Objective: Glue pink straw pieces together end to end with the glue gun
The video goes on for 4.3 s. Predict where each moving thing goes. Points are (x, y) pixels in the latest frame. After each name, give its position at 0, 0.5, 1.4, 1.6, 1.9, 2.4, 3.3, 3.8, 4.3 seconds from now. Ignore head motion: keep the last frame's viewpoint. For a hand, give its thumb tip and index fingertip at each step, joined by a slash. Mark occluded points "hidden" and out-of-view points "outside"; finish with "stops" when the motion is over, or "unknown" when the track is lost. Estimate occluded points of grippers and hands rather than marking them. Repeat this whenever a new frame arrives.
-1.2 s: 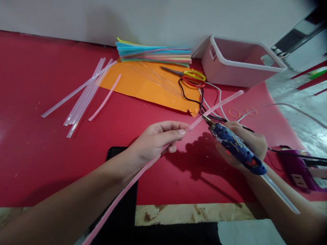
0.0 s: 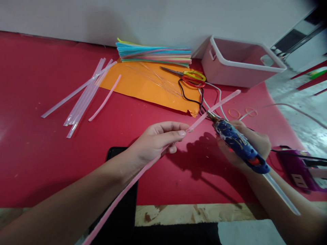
blue hot glue gun: (239, 145) (241, 150) (227, 152) (227, 152) (229, 151) (232, 150) (236, 147) (238, 146) (246, 148)
right hand: (218, 139)/(225, 143) (217, 140)/(222, 144) (214, 142)/(213, 146) (214, 142)/(213, 146) (214, 141)/(214, 145) (216, 141)/(215, 142) (217, 141)/(221, 142) (217, 141)/(223, 142) (219, 140)/(226, 143)

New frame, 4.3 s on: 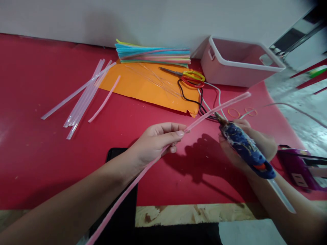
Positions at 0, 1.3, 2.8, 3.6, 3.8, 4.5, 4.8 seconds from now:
blue hot glue gun: (245, 148) (240, 146) (230, 152) (230, 151) (232, 154) stops
left hand: (191, 134)/(188, 134) (191, 132)/(184, 132) (179, 130)/(180, 128) (182, 131)/(182, 130) (189, 132)/(186, 134) (190, 134)/(191, 132) (189, 134)/(191, 130)
right hand: (219, 140)/(226, 143) (217, 141)/(224, 143) (214, 142)/(215, 147) (214, 143)/(213, 145) (214, 144)/(214, 148) (213, 144)/(211, 145) (215, 143)/(211, 145)

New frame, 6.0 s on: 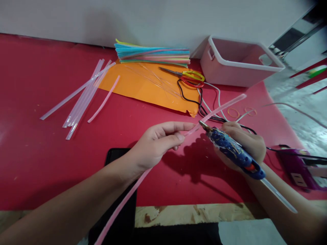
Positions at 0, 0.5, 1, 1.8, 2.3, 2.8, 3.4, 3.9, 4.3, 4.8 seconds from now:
blue hot glue gun: (234, 152) (237, 152) (238, 151) (239, 150) (240, 150) (243, 151) (226, 153) stops
left hand: (190, 139)/(193, 129) (192, 142)/(199, 131) (190, 145)/(200, 131) (188, 145)/(203, 129) (188, 146)/(203, 129) (188, 135)/(195, 121) (190, 134)/(188, 132) (189, 133)/(187, 130) (187, 134)/(187, 130) (187, 135)/(183, 132)

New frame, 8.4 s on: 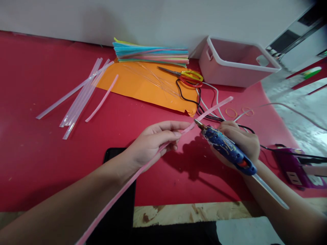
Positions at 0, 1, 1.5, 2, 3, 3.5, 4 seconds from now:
long pink straw: (183, 132) (183, 132) (183, 133) (184, 131) (195, 137) (200, 142) (197, 143)
blue hot glue gun: (227, 149) (228, 148) (229, 148) (294, 132) (250, 130) (247, 127) (256, 124)
left hand: (183, 136)/(190, 129) (183, 137)/(190, 130) (183, 138)/(191, 130) (182, 134)/(186, 128) (201, 142)/(188, 142) (207, 152)/(193, 148) (205, 152)/(190, 145)
right hand: (214, 140)/(214, 143) (212, 139)/(213, 142) (212, 139)/(215, 142) (233, 123)/(238, 123) (210, 133)/(217, 129) (208, 136)/(218, 130) (214, 129)/(228, 123)

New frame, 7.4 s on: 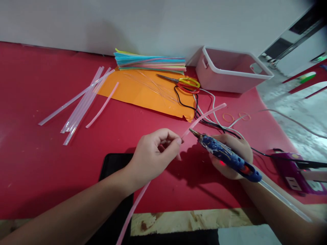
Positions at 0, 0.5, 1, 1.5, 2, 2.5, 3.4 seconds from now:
long pink straw: (182, 137) (184, 139) (185, 139) (185, 140) (185, 140) (187, 142) (186, 143)
blue hot glue gun: (228, 157) (224, 162) (225, 163) (227, 162) (230, 163) (231, 165) (232, 166)
right hand: (208, 155)/(208, 151) (206, 159)/(207, 154) (206, 158)/(208, 154) (206, 157)/(208, 154) (210, 156)/(212, 156) (209, 159)/(209, 155) (210, 157)/(212, 156)

